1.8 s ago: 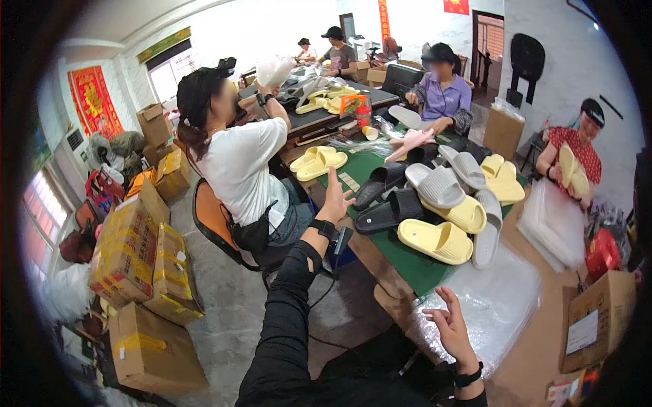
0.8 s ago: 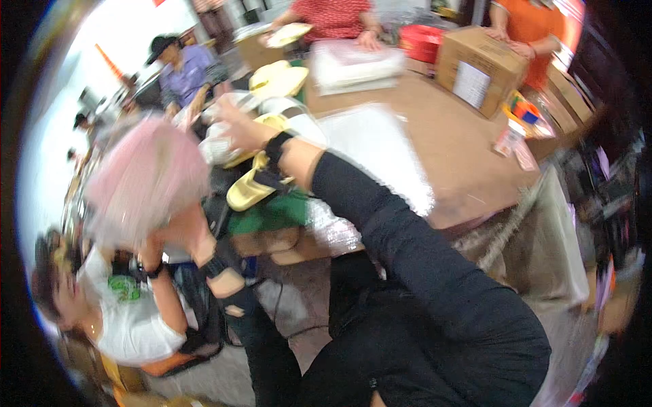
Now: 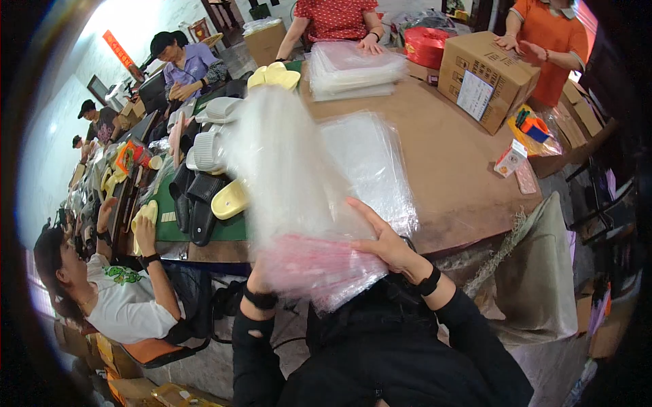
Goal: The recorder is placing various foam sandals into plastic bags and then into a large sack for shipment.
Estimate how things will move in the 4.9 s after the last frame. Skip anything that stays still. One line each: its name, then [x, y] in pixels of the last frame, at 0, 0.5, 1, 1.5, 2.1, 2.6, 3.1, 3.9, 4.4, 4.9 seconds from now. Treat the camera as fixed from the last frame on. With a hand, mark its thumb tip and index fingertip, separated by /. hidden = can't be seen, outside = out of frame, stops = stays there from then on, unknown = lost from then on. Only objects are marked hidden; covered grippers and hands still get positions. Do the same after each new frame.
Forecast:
stack of clear plastic bags with pink strips: [295, 203] [356, 172] [347, 171] [350, 178] [353, 174] [355, 178] [349, 171] [349, 174] [353, 177] [377, 191]
left hand: [292, 232]/[292, 212] [317, 185]/[315, 175] [329, 192]/[311, 161] [313, 201]/[282, 169] [375, 237]/[372, 207] [307, 209]/[299, 196] [289, 213]/[279, 203] [276, 200]/[259, 190] [313, 221]/[313, 206] [340, 231]/[342, 218]
right hand: [355, 244]/[350, 200] [437, 165]/[406, 167] [395, 222]/[393, 212] [388, 211]/[396, 193] [397, 203]/[397, 196] [391, 218]/[399, 196] [399, 207]/[402, 190] [386, 206]/[406, 176] [393, 192]/[389, 196] [411, 229]/[408, 220]

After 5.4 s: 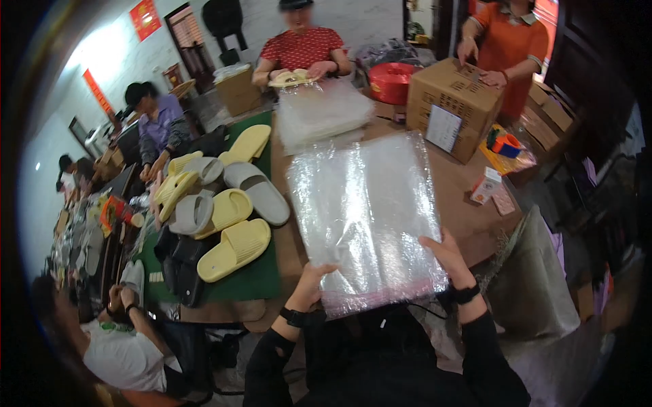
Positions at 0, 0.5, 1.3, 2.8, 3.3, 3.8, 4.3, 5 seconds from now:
stack of clear plastic bags with pink strips: [369, 224] [351, 222] stops
pair of yellow foam sandals: [176, 185] [176, 185] [176, 185] [221, 157] [362, 214] [357, 219] [369, 237] [352, 229]
left hand: [335, 269]/[338, 259] [317, 263]/[322, 260] [312, 249]/[283, 232] [183, 138]/[192, 132] [382, 218]/[377, 206] [354, 289]/[354, 272] [362, 292]/[367, 274] [363, 290]/[362, 276]
right hand: [422, 244]/[425, 230] [400, 234]/[414, 216] [375, 262]/[375, 244] [335, 302]/[330, 276] [340, 303]/[336, 285] [379, 228]/[378, 208] [377, 233]/[356, 218] [351, 245]/[353, 220]

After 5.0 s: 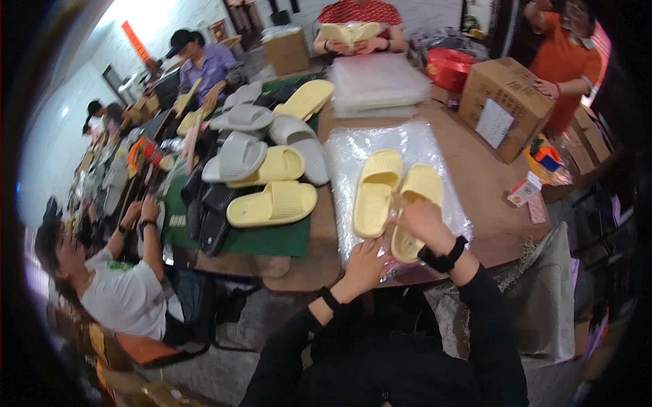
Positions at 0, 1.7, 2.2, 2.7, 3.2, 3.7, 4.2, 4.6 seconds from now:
pair of yellow foam sandals: [397, 201] [417, 285] [415, 269] [433, 237] [411, 199] [398, 205] [408, 227] [540, 280]
clear plastic bag: hidden [404, 201] [402, 187] [408, 186] [414, 206] [403, 208] [409, 236] [539, 290]
left hand: [390, 266]/[393, 251] [376, 234]/[386, 221] [376, 221]/[378, 206] [400, 246]/[410, 220] [427, 280]/[452, 258] [410, 259]/[427, 237] [432, 323]/[463, 307] [432, 336]/[447, 334]
right hand: [390, 217]/[397, 193] [438, 301]/[441, 290] [432, 279]/[428, 271] [431, 252]/[431, 243] [402, 200]/[406, 188] [425, 291]/[480, 278] [446, 249]/[460, 229] [547, 320]/[546, 304]

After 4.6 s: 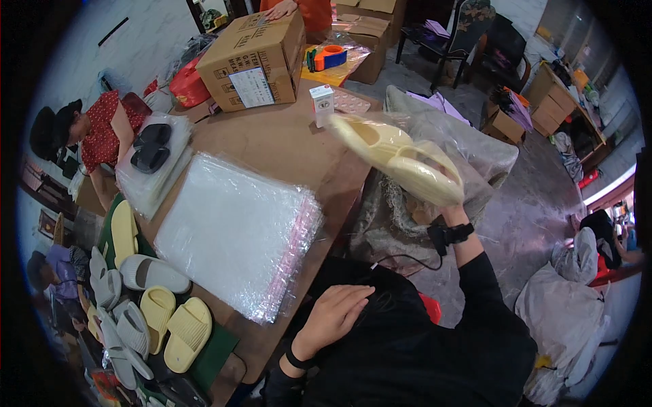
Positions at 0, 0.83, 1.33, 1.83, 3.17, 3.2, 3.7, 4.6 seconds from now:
pair of gray foam sandals: [122, 351] [122, 351] [122, 351] [122, 351] [77, 313] [81, 303] [238, 235] [256, 186]
left hand: [365, 302]/[372, 288] [342, 301]/[343, 289] [335, 292]/[336, 282] [196, 323]/[180, 318] [110, 327]/[108, 333] [117, 321]/[113, 326] [265, 236]/[264, 236] [300, 269]/[285, 256]
right hand: [450, 168]/[432, 161] [408, 186]/[412, 186] [398, 230]/[401, 225] [388, 218]/[390, 215] [311, 277]/[293, 273] [309, 279]/[291, 275] [287, 230]/[272, 207] [225, 154]/[212, 140]

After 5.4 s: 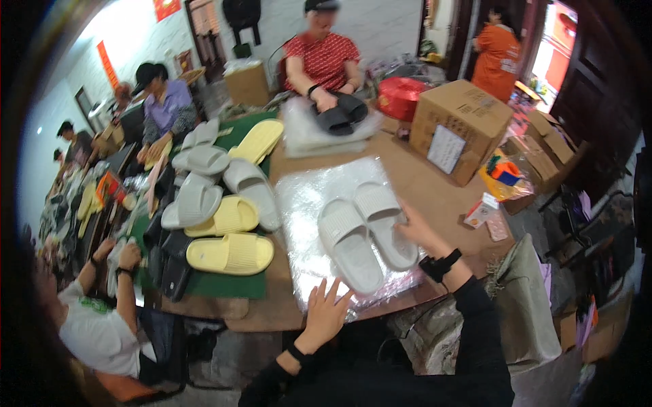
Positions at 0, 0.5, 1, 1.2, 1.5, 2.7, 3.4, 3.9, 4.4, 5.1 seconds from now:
pair of gray foam sandals: [367, 234] [357, 236] [358, 282] [368, 308] [373, 330] [368, 346] [369, 323] [384, 280] [377, 261] [361, 259]
clear plastic bag: hidden hidden hidden hidden hidden [347, 233] [342, 236] [339, 237] [333, 229] [329, 222]
left hand: [346, 306]/[352, 292] [341, 314]/[345, 296] [340, 309]/[340, 291] [353, 310]/[357, 290] [362, 310]/[367, 291] [324, 255]/[319, 258] [320, 256]/[325, 249] [354, 283]/[355, 260] [352, 286]/[362, 263] [309, 277]/[316, 257]
right hand: [396, 224]/[396, 198] [343, 249]/[346, 235] [375, 291]/[360, 275] [387, 314]/[370, 300] [396, 339]/[374, 325] [410, 355]/[386, 341] [401, 334]/[384, 317] [389, 298]/[394, 285] [390, 276]/[391, 260] [362, 280]/[366, 267]

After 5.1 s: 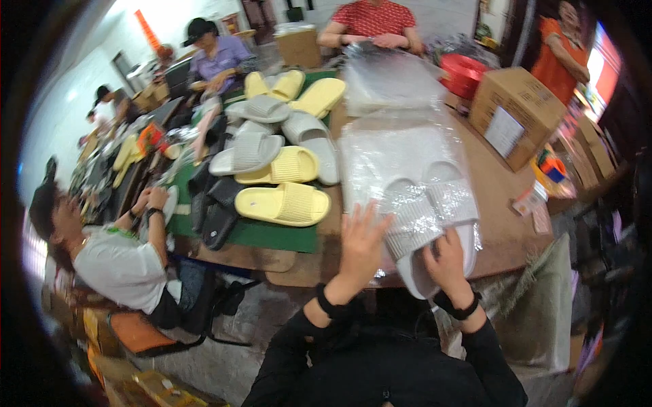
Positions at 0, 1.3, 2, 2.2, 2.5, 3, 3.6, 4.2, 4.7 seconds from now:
pair of gray foam sandals: [431, 226] [460, 207] [457, 213] [457, 213] [447, 208] [493, 192] [518, 207] [470, 254] [441, 249]
clear plastic bag: [407, 183] [395, 172] [383, 177] [401, 183] [401, 173] [401, 182] [409, 201] [409, 199] [416, 192]
left hand: [377, 235]/[390, 215] [357, 180]/[366, 166] [358, 201]/[364, 191] [370, 200]/[370, 194] [372, 204]/[374, 197] [375, 196]/[373, 196] [385, 203]/[381, 198] [390, 203]/[403, 183] [394, 212]/[392, 185]
right hand: [425, 248]/[431, 236] [453, 215]/[461, 209] [408, 244]/[412, 232] [468, 214]/[469, 211] [440, 220]/[443, 207] [492, 206]/[499, 199] [496, 218]/[494, 206] [479, 269]/[478, 265] [455, 256]/[451, 243]

